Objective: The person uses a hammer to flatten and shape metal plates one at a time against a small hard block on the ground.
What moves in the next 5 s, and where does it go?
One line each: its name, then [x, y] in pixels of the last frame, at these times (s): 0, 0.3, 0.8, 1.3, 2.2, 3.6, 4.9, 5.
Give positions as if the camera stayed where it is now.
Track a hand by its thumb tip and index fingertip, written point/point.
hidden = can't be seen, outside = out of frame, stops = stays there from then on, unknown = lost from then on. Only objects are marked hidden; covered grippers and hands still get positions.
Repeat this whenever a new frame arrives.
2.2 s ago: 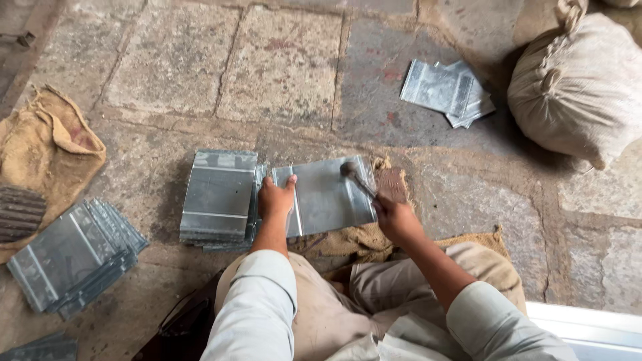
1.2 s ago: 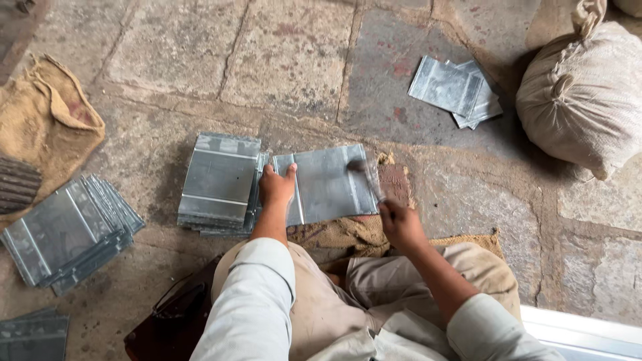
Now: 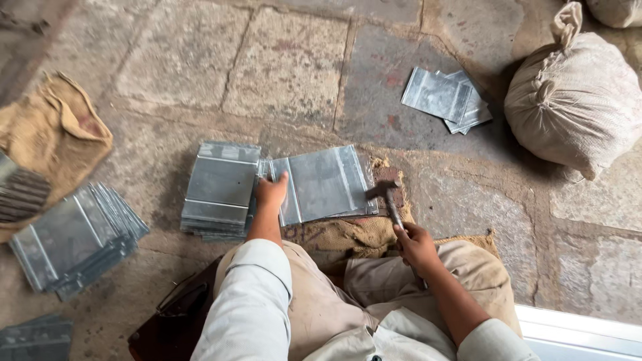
ball-peen hammer: [393, 213] [405, 217] [398, 224] [393, 221] [397, 225] [555, 138] [462, 139] [543, 154]
ridged galvanized metal plate: [320, 185] [314, 180] [310, 171] [338, 182] [325, 187] [319, 177] stops
left hand: [286, 172]/[270, 180] [282, 175]/[279, 175] [297, 157]/[292, 151] [386, 182]/[375, 148] [293, 188]/[269, 178] [290, 176]/[270, 175] stops
right hand: [396, 226]/[395, 229] [396, 224]/[399, 231] [386, 230]/[391, 235] [382, 229]/[387, 236] [395, 227]/[391, 229] [512, 179]/[512, 168] [463, 183]/[456, 168] [506, 198]/[496, 177]

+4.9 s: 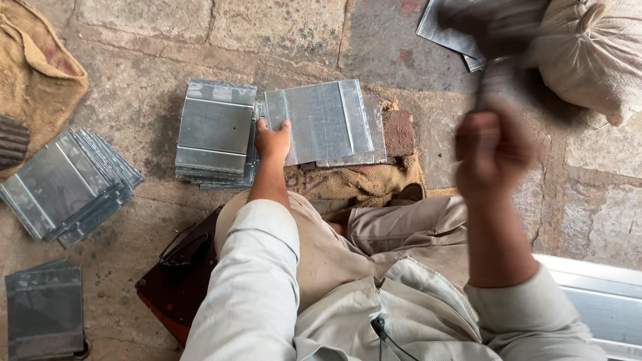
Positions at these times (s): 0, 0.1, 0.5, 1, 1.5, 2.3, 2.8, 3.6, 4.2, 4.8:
ball-peen hammer: [494, 75] [595, 94] [387, 157] [430, 170] [613, 132] [534, 191] [564, 70] [612, 174] [564, 73] [412, 108]
ridged galvanized metal plate: [318, 122] [317, 123] [318, 124] [320, 128] [317, 126] [317, 131] stops
left hand: [288, 123]/[263, 120] [287, 123]/[263, 121] [288, 123]/[264, 119] [288, 126]/[265, 123] [287, 126]/[264, 122] [290, 131]/[264, 125] [290, 132]/[264, 125] stops
right hand: [488, 128]/[481, 111] [538, 146]/[530, 121] [397, 172]/[397, 172] [405, 176]/[403, 163] [541, 175]/[541, 143] [467, 185]/[454, 165] [530, 140]/[515, 116] [541, 201]/[568, 177] [542, 142]/[517, 122] [419, 135]/[415, 129]

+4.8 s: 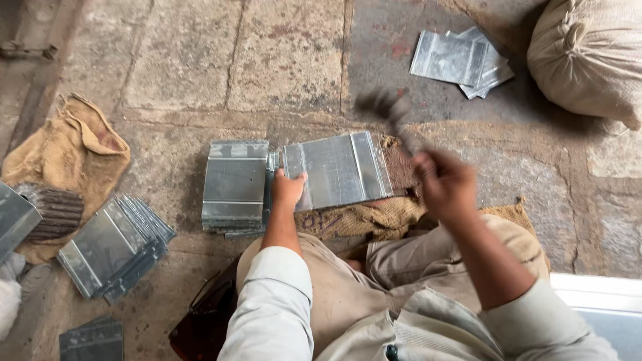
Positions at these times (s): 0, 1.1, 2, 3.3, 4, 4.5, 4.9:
ball-peen hammer: [406, 135] [389, 180] [393, 153] [378, 177] [381, 176] [459, 164] [426, 89]
left hand: [306, 174]/[284, 169] [307, 173]/[279, 157] stops
right hand: [416, 159]/[413, 154] [391, 187]/[393, 188] [401, 170]/[398, 171] [384, 186]/[388, 193] [386, 184]/[389, 185] [447, 182]/[434, 166] [430, 118]/[427, 119]

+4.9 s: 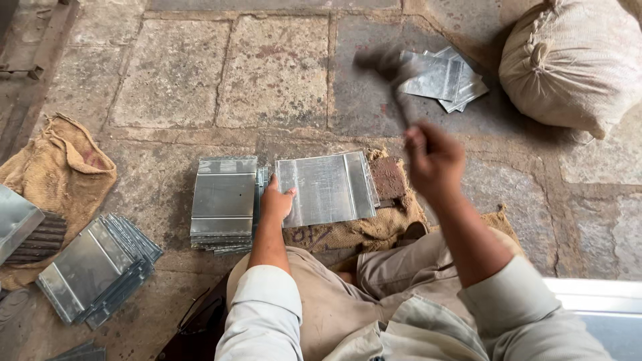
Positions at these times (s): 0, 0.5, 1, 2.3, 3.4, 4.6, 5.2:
ball-peen hammer: [403, 105] [371, 165] [387, 169] [442, 142] [392, 94] [376, 181] [375, 179]
ridged galvanized metal plate: [325, 189] [326, 190] [328, 190] [332, 190] [331, 191] [311, 188] [312, 187]
left hand: [294, 188]/[271, 173] [295, 191]/[272, 174] [297, 192]/[274, 175] [300, 189]/[277, 172] [300, 191]/[278, 173] [278, 183]/[261, 169] [278, 181]/[261, 167]
right hand: [408, 131]/[406, 133] [379, 174]/[380, 182] [384, 176]/[382, 179] [432, 171]/[415, 157] [402, 126]/[400, 121] [382, 191]/[384, 187] [377, 190]/[380, 192]

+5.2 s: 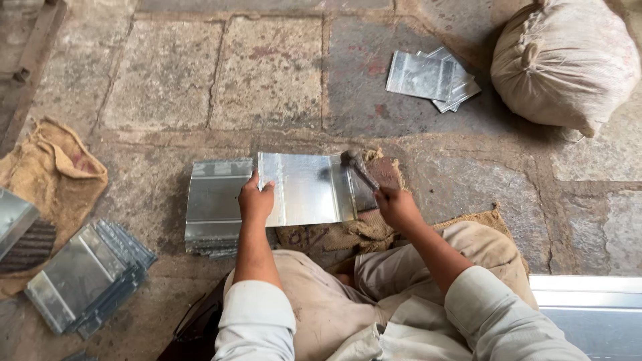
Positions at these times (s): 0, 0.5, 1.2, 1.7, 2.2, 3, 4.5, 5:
ball-peen hammer: [369, 179] [397, 155] [382, 180] [410, 130] [385, 137] [409, 145] [376, 202] [386, 198]
left hand: [272, 182]/[255, 168] [271, 182]/[255, 169] [270, 182]/[254, 170] [270, 180]/[255, 168] [270, 180]/[254, 169] [267, 180]/[253, 168] [263, 178]/[253, 168] [259, 181]/[249, 180]
right hand: [371, 191]/[374, 193] [398, 176]/[393, 172] [385, 192]/[383, 186] [410, 164]/[402, 159] [399, 162]/[401, 153] [409, 176]/[403, 172] [381, 214]/[386, 213] [393, 216]/[396, 215]

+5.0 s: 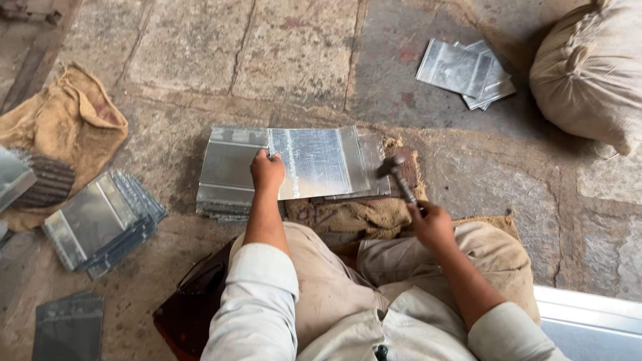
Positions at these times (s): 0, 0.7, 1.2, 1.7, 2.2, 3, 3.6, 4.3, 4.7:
ball-peen hammer: [404, 188] [417, 202] [428, 186] [497, 144] [590, 51] [544, 145] [601, 134] [579, 190] [410, 129]
ridged galvanized metal plate: [318, 162] [336, 171] stops
left hand: [278, 154]/[267, 151] [284, 180]/[291, 162] [309, 165]/[284, 163] [320, 172]/[284, 166] [321, 171]/[285, 165] [318, 171]/[284, 167] stops
right hand: [410, 206]/[412, 206] [418, 197]/[413, 204] [425, 196]/[426, 199] [423, 156]/[427, 144] [527, 108]/[521, 86] [489, 167]/[468, 153] [518, 155]/[502, 136] [522, 203]/[480, 170] [426, 163]/[421, 186]

